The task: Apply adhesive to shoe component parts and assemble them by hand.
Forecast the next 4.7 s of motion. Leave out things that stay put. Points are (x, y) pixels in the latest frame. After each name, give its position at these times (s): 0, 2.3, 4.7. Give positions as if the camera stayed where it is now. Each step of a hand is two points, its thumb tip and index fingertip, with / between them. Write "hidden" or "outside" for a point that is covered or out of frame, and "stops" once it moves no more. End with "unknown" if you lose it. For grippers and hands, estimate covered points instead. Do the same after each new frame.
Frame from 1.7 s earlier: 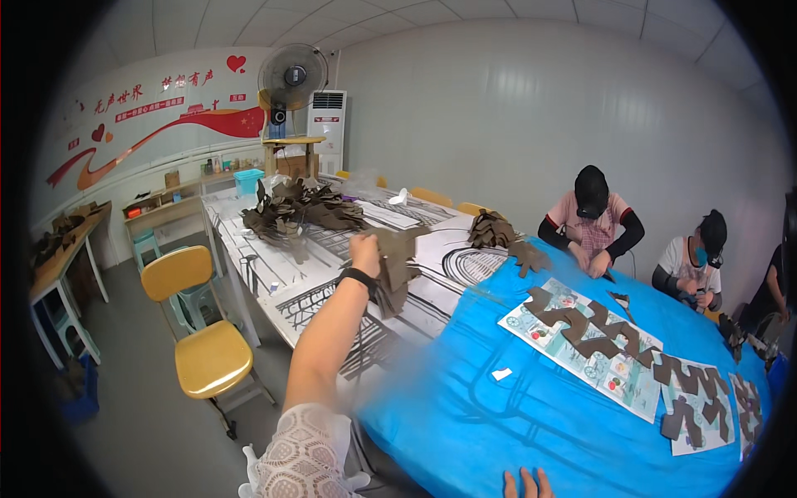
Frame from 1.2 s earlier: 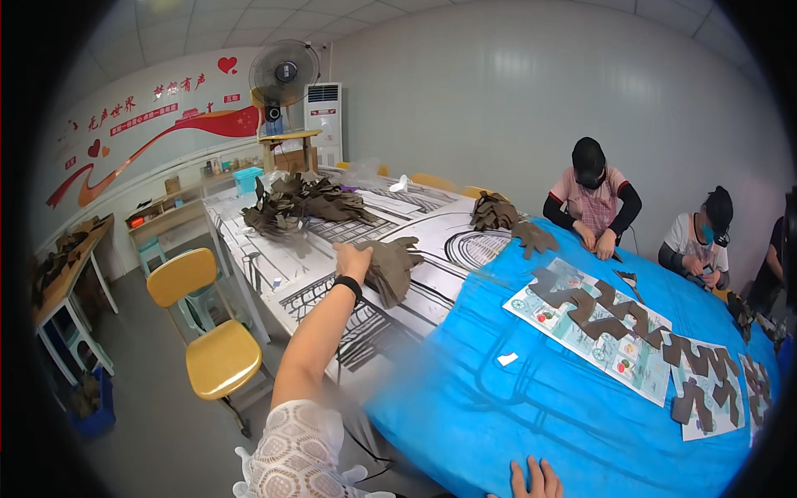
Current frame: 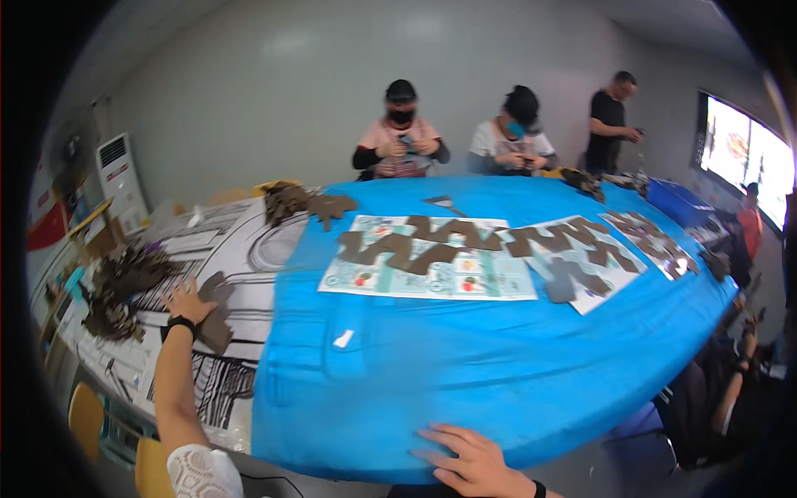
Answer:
left hand: (214, 310)/(189, 274) (390, 385)/(384, 380) (208, 400)/(216, 415)
right hand: (437, 469)/(424, 442) (536, 390)/(540, 369) unknown

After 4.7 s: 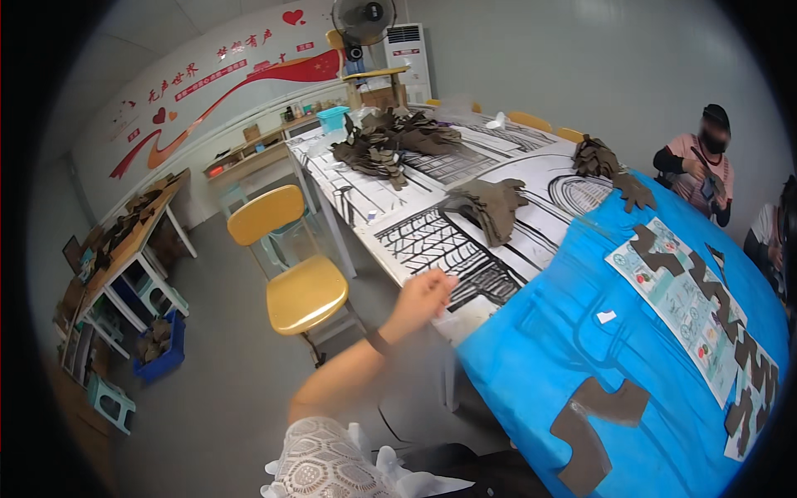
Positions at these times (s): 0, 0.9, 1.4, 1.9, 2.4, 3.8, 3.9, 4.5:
left hand: (454, 277)/(448, 293) (473, 306)/(464, 315) (541, 420)/(539, 395) (551, 470)/(579, 469) (509, 386)/(521, 384) (508, 372)/(526, 364) (508, 372)/(526, 363) (503, 368)/(520, 360)

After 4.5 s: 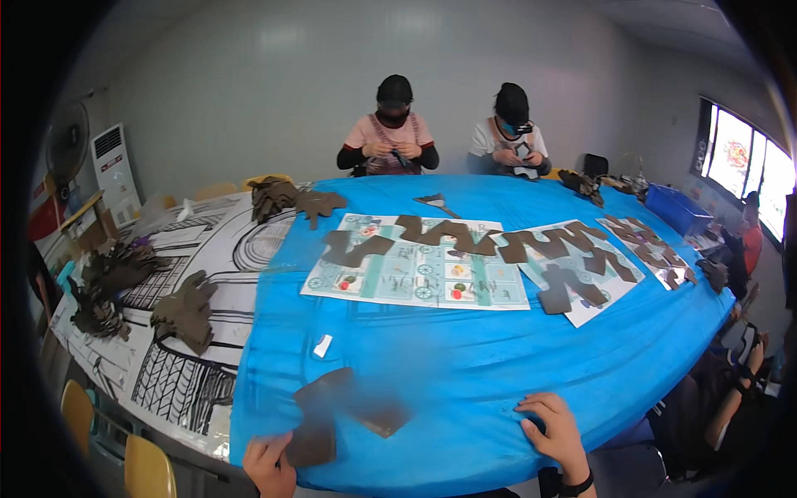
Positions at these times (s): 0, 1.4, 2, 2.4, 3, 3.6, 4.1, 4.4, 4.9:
glue-covered metal scraper: (435, 202) (435, 202) (431, 201) (446, 204) (518, 185) hidden outside (403, 467) (415, 449)
left hand: (282, 451)/(284, 437) (450, 205)/(445, 210) (443, 221)/(437, 224) (434, 194)/(434, 189) (484, 161)/(493, 153) (459, 497)/(537, 471) (355, 433)/(383, 414) (332, 434)/(343, 407) (246, 444)/(235, 409)
right hand: (521, 423)/(521, 412) (587, 387)/(581, 370) (591, 399)/(582, 375) (590, 396)/(583, 373) (592, 392)/(586, 372) (547, 412)/(506, 392) (435, 437)/(419, 446) (425, 418)/(411, 423) (441, 411)/(435, 417)

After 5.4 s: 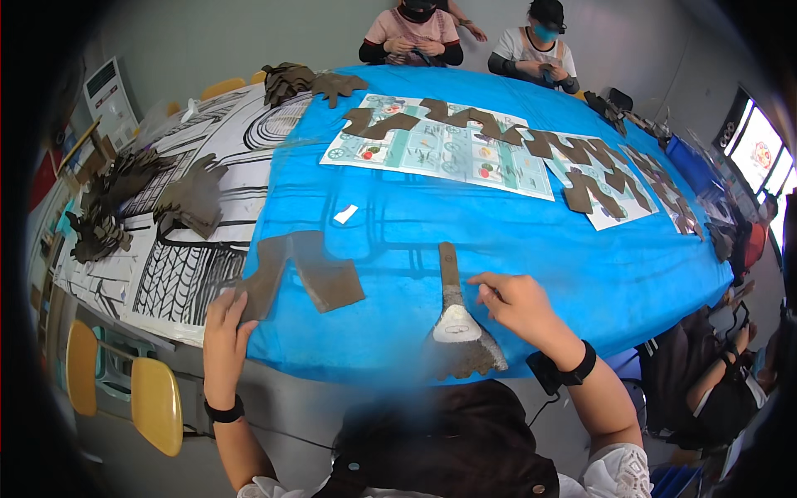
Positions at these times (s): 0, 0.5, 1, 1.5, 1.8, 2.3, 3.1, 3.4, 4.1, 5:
brown shoe upper with white lining: (296, 261) (260, 269) (266, 361) (388, 367) (426, 380) (454, 341) (465, 358) (461, 352) (454, 356) (457, 336)
left hand: (249, 326)/(243, 298) (185, 313)/(194, 311) (234, 307)/(260, 281) (387, 315)/(408, 315) (413, 315)/(431, 304) (425, 379)/(411, 322) (444, 333)/(434, 343) (448, 322)/(442, 331) (441, 341)/(434, 340) (439, 304)/(428, 310)
right hand: (483, 289)/(475, 278) (503, 306)/(493, 283) (399, 388)/(386, 341) (425, 351)/(410, 311) (441, 372)/(435, 367) (496, 337)/(497, 321) (488, 335)/(498, 325) (484, 332)/(487, 330) (475, 341)/(475, 331) (484, 316)/(475, 325)

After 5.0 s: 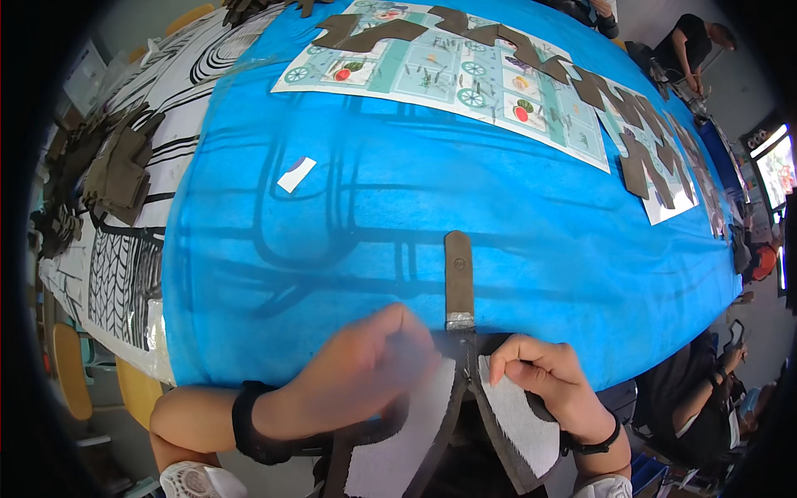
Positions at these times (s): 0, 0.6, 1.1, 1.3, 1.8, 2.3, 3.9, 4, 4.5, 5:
brown shoe upper with white lining: (463, 396) (460, 378) (460, 374) stops
left hand: (443, 355)/(423, 352) (441, 336)/(422, 336) (438, 335)/(419, 333) (438, 335)/(419, 333) (440, 334)/(419, 332) (438, 333)/(418, 331) stops
right hand: (507, 362)/(491, 374) (502, 345)/(488, 356) (501, 344)/(484, 354) (501, 345)/(483, 354) (499, 345)/(480, 352) (499, 343)/(479, 350) (507, 344)/(485, 352) (507, 346)/(483, 353) (506, 342)/(480, 347) (504, 341)/(475, 342)

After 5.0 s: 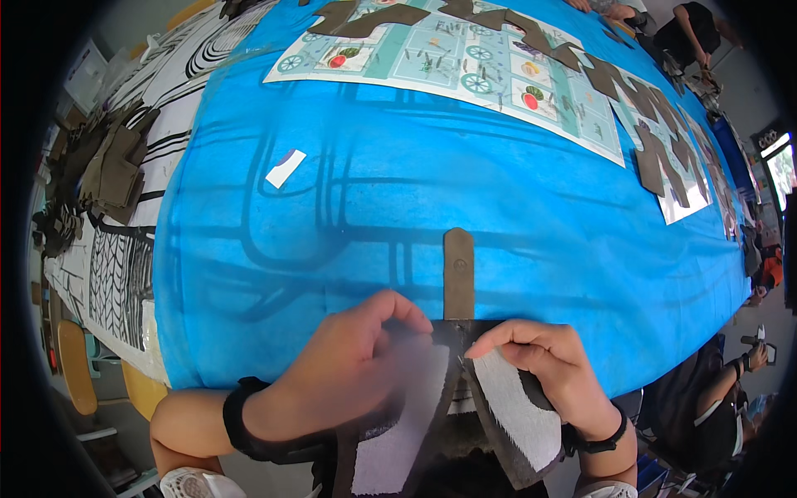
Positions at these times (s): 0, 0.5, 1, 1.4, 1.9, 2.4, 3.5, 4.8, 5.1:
brown shoe upper with white lining: (456, 380) (453, 374) (454, 374) (450, 364) (449, 366) (450, 360) (454, 344) (437, 442) (437, 452)
left hand: (430, 341)/(416, 332) (432, 333)/(448, 327) (442, 330)/(459, 328) (439, 326)/(461, 325) (417, 321)/(454, 330) (420, 319)/(455, 327) (417, 305)/(445, 304) (399, 434)/(423, 428) (401, 436)/(418, 429)
right hand: (507, 350)/(476, 350) (512, 341)/(477, 343) (510, 335)/(477, 333) (510, 328)/(476, 326) (503, 329)/(476, 333) (501, 332)/(471, 333) (520, 327)/(494, 328) (484, 428)/(462, 437) (489, 446)/(465, 451)

